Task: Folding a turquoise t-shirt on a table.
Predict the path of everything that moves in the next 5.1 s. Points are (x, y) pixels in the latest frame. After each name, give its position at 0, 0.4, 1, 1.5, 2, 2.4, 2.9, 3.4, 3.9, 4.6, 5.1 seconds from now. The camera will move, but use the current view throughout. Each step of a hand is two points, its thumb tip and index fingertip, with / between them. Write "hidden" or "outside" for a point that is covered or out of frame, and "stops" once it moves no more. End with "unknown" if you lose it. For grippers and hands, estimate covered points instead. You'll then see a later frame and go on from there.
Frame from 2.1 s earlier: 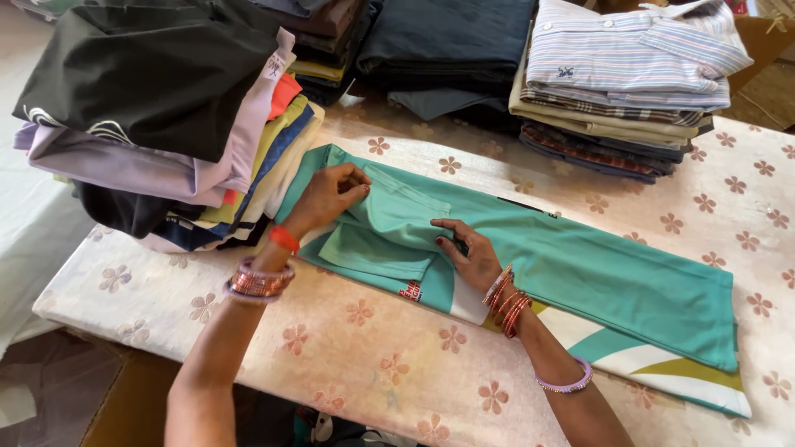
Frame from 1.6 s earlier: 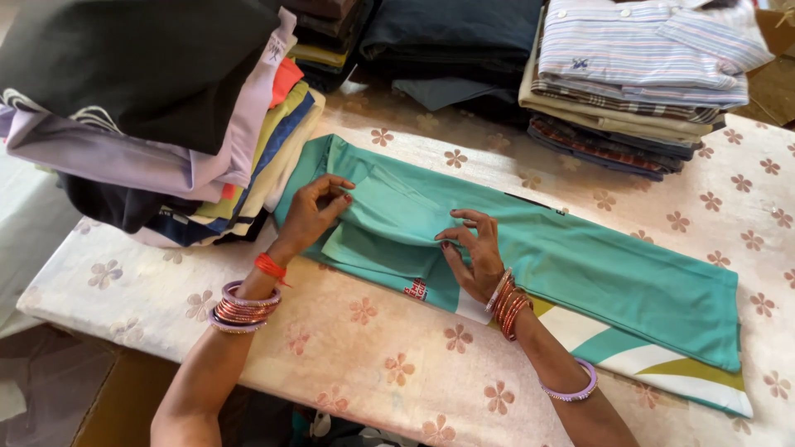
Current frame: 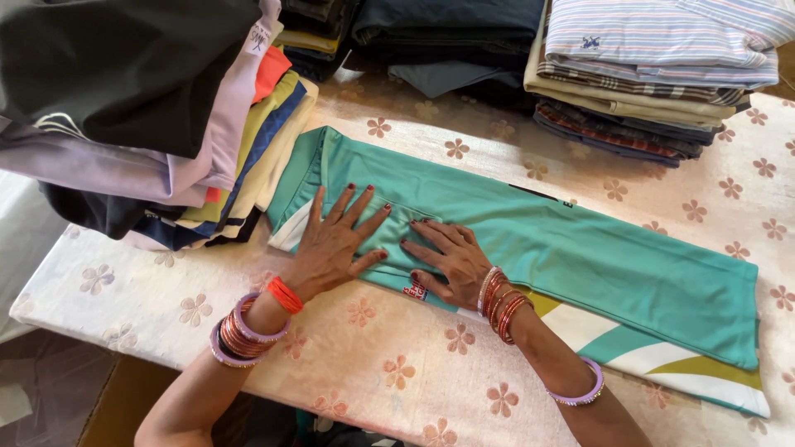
turquoise t-shirt: (522, 256) (527, 257) (531, 258) (528, 258) (528, 257) (526, 258) (526, 257) (527, 255) (505, 259) (492, 258) (480, 254)
left hand: (387, 256)/(389, 208) (361, 220)/(344, 177) (393, 255)/(397, 210) (392, 256)/(399, 218) (392, 257)/(399, 216) (391, 255)/(397, 217) (391, 245)/(391, 197) (394, 211)/(379, 180) (446, 239)/(448, 194) stops

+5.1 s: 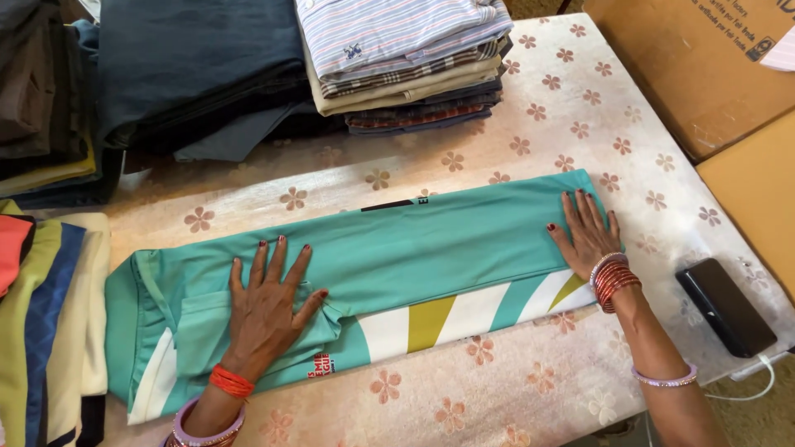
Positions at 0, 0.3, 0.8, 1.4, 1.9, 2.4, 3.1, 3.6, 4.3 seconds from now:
right hand: (550, 227)/(567, 193) (530, 219)/(546, 187) (570, 196)/(593, 170) (564, 211)/(594, 194) (562, 210)/(590, 205) (564, 215)/(590, 205) (575, 204)/(586, 203) (574, 206)/(585, 203) (569, 211)/(585, 202)

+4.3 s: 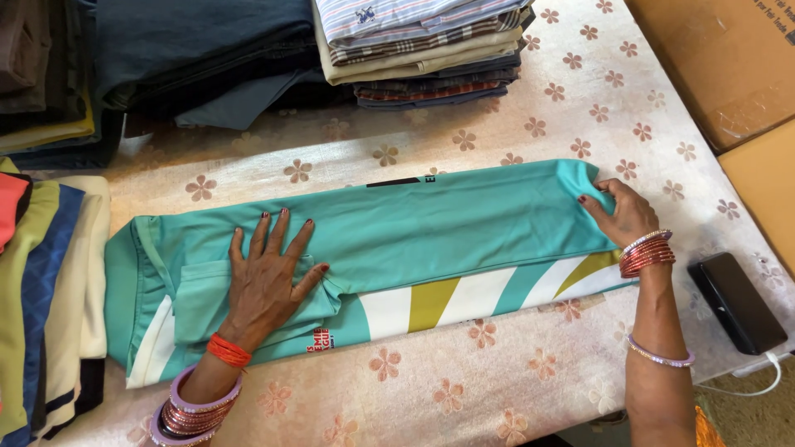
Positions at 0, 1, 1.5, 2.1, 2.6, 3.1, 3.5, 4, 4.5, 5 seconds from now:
turquoise t-shirt: (375, 261) (372, 261) (335, 272) (339, 270) (357, 266) (359, 268) (358, 271) (348, 266) (340, 268) (346, 275)
left hand: (325, 267)/(309, 222) (326, 268)/(310, 223) (325, 268)/(309, 224) (326, 268)/(309, 224) (342, 267)/(320, 220) (476, 232)/(453, 194) (470, 229)/(454, 187) (451, 215)/(450, 196) (474, 242)/(457, 196) (281, 311)/(255, 275)
right hand: (581, 199)/(599, 190) (574, 191)/(584, 163) (468, 239)/(457, 218) (466, 367)/(437, 315) (495, 260)/(489, 218) (515, 237)/(511, 208) (508, 241)/(503, 213) (491, 262)/(485, 230) (492, 288)/(482, 235) (489, 285)/(477, 234)

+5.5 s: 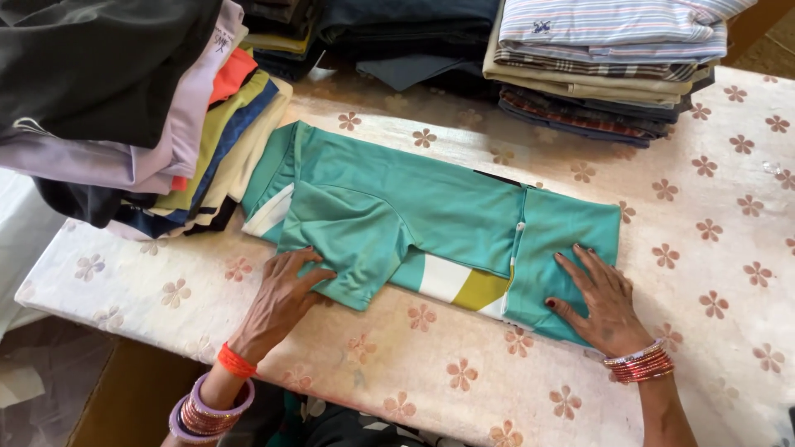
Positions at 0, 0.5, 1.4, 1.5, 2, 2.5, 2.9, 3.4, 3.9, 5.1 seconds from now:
left hand: (333, 302)/(330, 272) (388, 211)/(372, 199) (436, 251)/(438, 202) (446, 248)/(441, 197) (420, 234)/(435, 197) (432, 247)/(438, 202) (407, 240)/(434, 208) (399, 251)/(445, 216) (423, 242)/(421, 234) (448, 254)/(452, 202)
right hand: (549, 305)/(558, 258) (547, 307)/(558, 259) (548, 304)/(559, 258) (548, 304)/(559, 258) (548, 304)/(558, 259) (548, 305)/(559, 259) (549, 305)/(559, 259) (549, 305)/(559, 259) (551, 304)/(562, 259) (568, 291)/(583, 254)

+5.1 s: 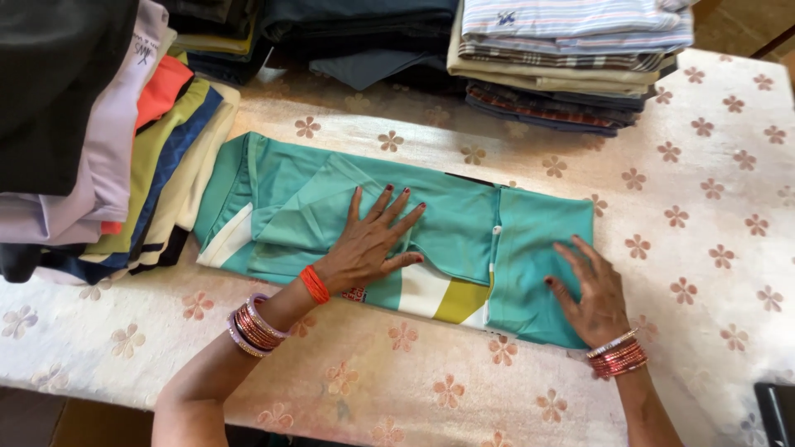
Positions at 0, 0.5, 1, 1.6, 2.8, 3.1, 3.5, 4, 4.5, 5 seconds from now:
turquoise t-shirt: (400, 238) (395, 237) (395, 231) (370, 226) (318, 212) (315, 213) (312, 214) (346, 226) (486, 247) (491, 250)
left hand: (422, 260)/(422, 205) (558, 305)/(555, 245) (559, 267)/(537, 233) (457, 198)/(467, 187) (266, 193)/(249, 161) (262, 195)/(246, 163) (262, 199)/(245, 171) (298, 212)/(283, 182) (450, 242)/(452, 216) (445, 238)/(446, 216)
right hand: (544, 285)/(557, 246) (574, 267)/(593, 238) (563, 286)/(587, 238) (559, 279)/(563, 238) (543, 274)/(543, 247) (502, 247)/(500, 222) (413, 197)/(427, 168) (439, 209)/(463, 152) (595, 243)/(615, 207) (594, 256)/(606, 231)

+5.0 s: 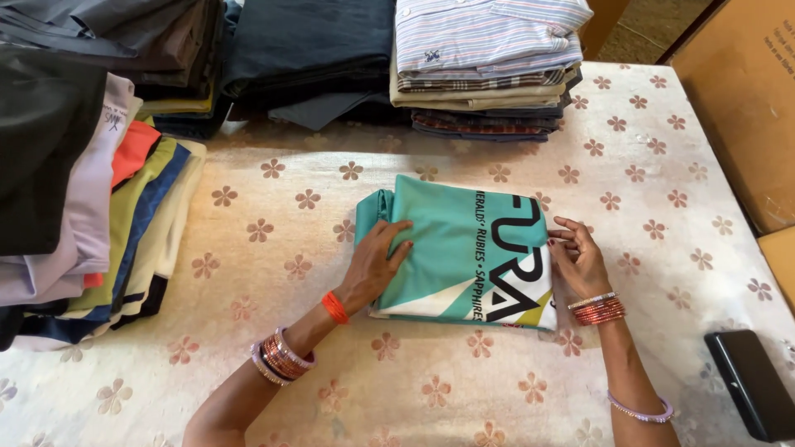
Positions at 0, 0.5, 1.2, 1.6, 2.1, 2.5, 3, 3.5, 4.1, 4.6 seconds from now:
left hand: (411, 246)/(410, 226) (408, 252)/(400, 225) (445, 311)/(441, 254) (434, 297)/(424, 249) (460, 237)/(455, 198) (444, 216)/(421, 184) (473, 256)/(477, 221) (438, 207)/(425, 177) (492, 259)/(486, 221) (490, 281)/(490, 233)
right hand: (550, 244)/(556, 220) (532, 256)/(541, 226) (482, 300)/(486, 247) stops

